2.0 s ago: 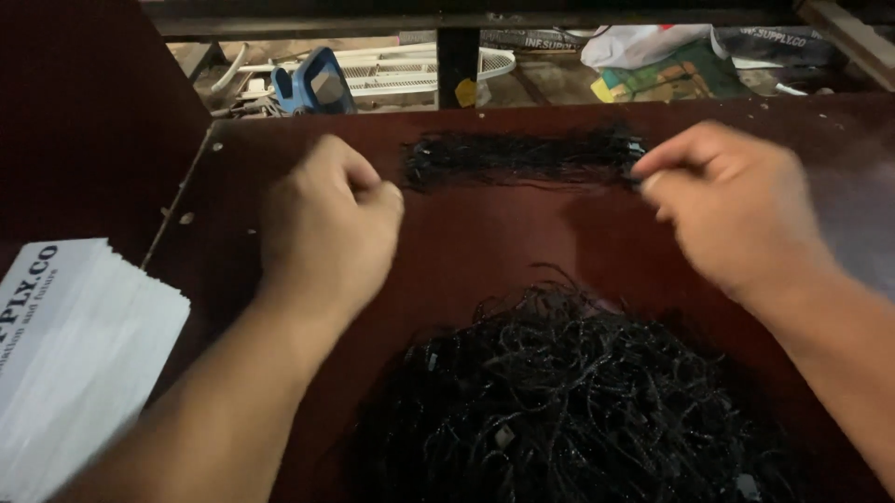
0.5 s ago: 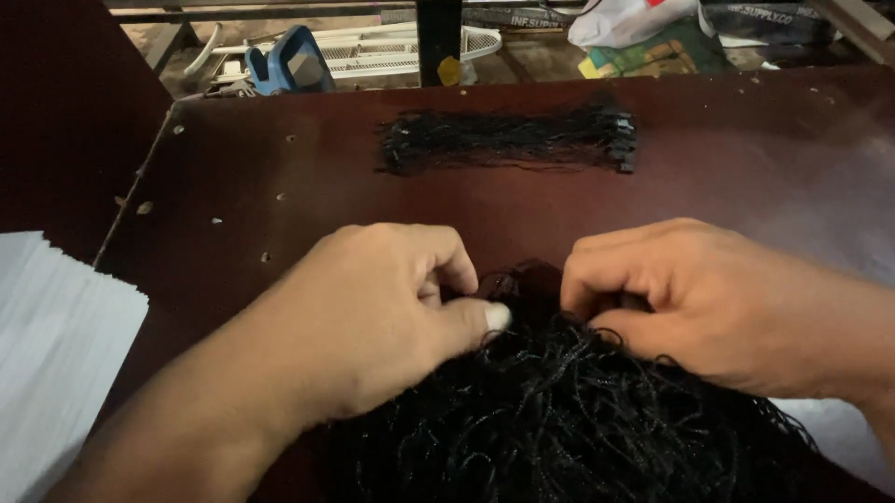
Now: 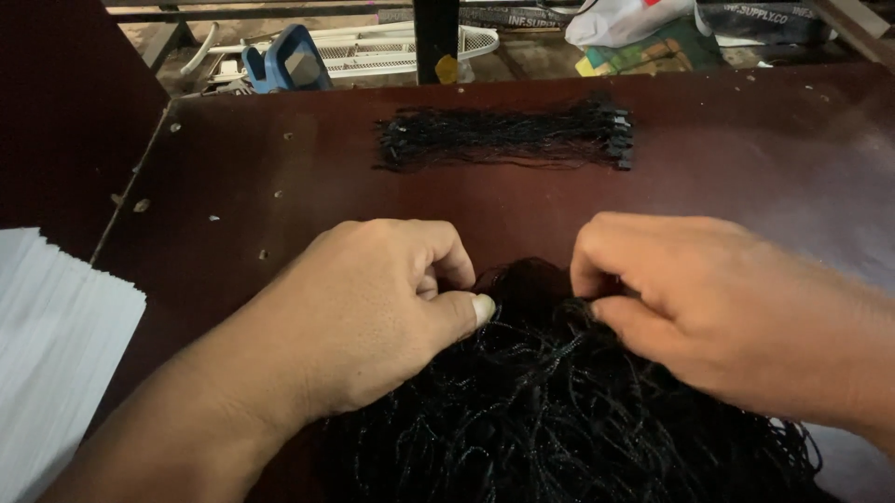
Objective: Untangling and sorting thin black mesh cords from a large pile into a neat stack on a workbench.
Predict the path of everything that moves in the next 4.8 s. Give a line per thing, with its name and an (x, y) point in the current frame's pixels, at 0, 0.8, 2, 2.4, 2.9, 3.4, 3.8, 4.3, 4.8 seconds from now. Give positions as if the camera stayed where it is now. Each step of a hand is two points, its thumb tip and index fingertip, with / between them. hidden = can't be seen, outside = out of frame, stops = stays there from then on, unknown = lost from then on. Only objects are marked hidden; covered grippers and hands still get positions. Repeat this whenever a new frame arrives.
thin black cord: hidden (605, 272) (629, 270) (622, 259) (628, 246) (646, 235) (662, 225) (645, 203) (602, 237)
left hand: (489, 304)/(471, 320) (578, 255)/(570, 223) (577, 307)/(589, 325) (609, 294)/(587, 325) (541, 291)/(605, 289) (682, 244)/(615, 159) (656, 267)/(632, 321) (506, 160)/(541, 191) (499, 211)/(511, 234)
right hand: (606, 302)/(605, 315) (634, 278)/(585, 281) (639, 259)/(650, 272) (635, 262)/(624, 240) (684, 212)/(668, 193) (628, 267)/(641, 268) (692, 177)/(696, 158) (670, 221)/(672, 225) (705, 198)/(695, 196)

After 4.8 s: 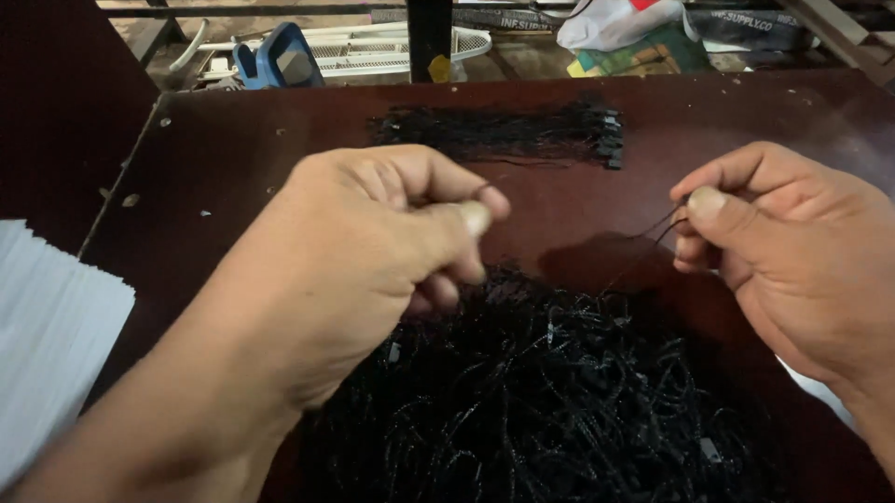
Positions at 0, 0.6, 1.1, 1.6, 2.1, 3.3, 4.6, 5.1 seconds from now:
thin black cord: (594, 235) (538, 202) (521, 147) (539, 161) (496, 164) hidden hidden hidden
left hand: (495, 209)/(506, 230) (386, 207)/(394, 234) (391, 144)/(389, 167) (456, 148)/(442, 167) (352, 151)/(350, 182) (491, 226)/(461, 268) (451, 244)/(445, 259) (448, 276)/(439, 289)
right hand: (693, 199)/(683, 196) (686, 195)/(682, 209) (653, 128)/(651, 144) (673, 223)/(641, 164) (645, 178)/(619, 193) (613, 333)/(577, 309) (633, 236)/(606, 232) (627, 238)/(604, 237)

